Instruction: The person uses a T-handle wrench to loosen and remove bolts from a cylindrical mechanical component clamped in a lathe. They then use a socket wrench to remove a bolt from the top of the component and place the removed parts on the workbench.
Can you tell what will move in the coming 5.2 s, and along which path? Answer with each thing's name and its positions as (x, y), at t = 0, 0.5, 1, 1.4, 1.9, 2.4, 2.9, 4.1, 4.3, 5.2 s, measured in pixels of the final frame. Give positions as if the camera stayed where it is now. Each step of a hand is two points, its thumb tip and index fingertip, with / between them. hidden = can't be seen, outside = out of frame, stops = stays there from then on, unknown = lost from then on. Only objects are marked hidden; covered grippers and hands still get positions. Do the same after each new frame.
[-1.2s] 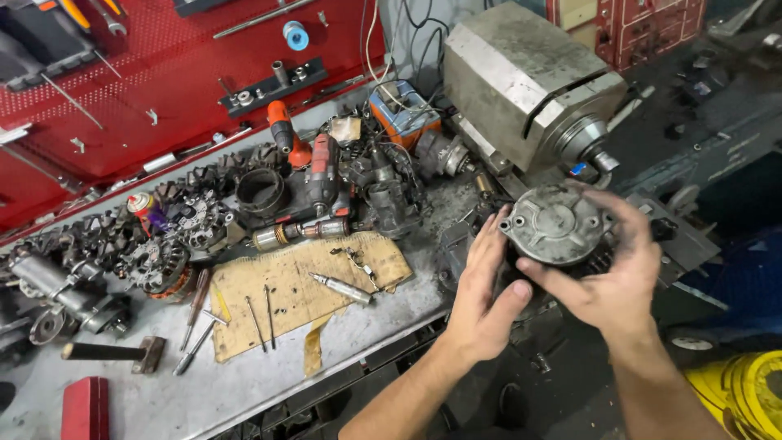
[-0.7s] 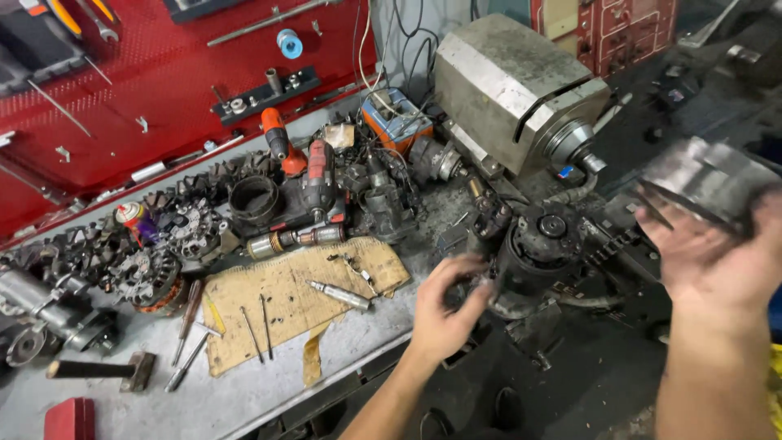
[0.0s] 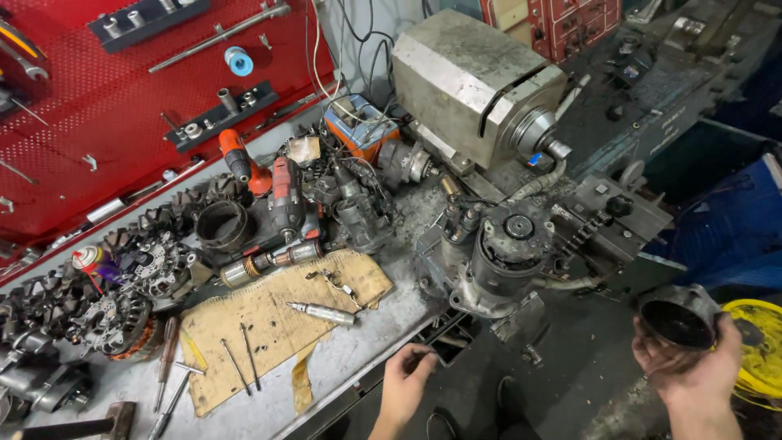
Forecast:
round silver metal end cap: (678, 320) (665, 326) (659, 302) (536, 362) (396, 304) (287, 324) (267, 334) stops
left hand: (430, 361)/(433, 356) (446, 372)/(447, 369) (465, 355)/(464, 352) (463, 365)/(461, 363) outside outside outside outside outside outside
right hand: (725, 317)/(675, 299) (707, 321)/(659, 310) (697, 296)/(664, 272) (552, 349)/(528, 326) (389, 302)/(368, 299) (252, 357)/(261, 319) (212, 364)/(216, 335) (197, 329)/(202, 318) (204, 328)/(208, 313) (207, 358)/(204, 333)

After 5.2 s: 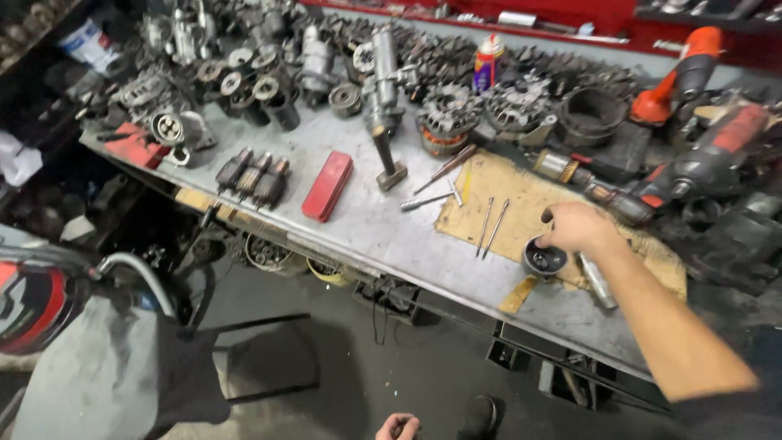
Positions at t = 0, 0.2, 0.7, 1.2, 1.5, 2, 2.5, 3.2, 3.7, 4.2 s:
left hand: (416, 415)/(417, 416) (448, 371)/(450, 370) outside outside outside outside outside outside outside outside
right hand: (548, 245)/(555, 222) (588, 318)/(590, 304) unknown

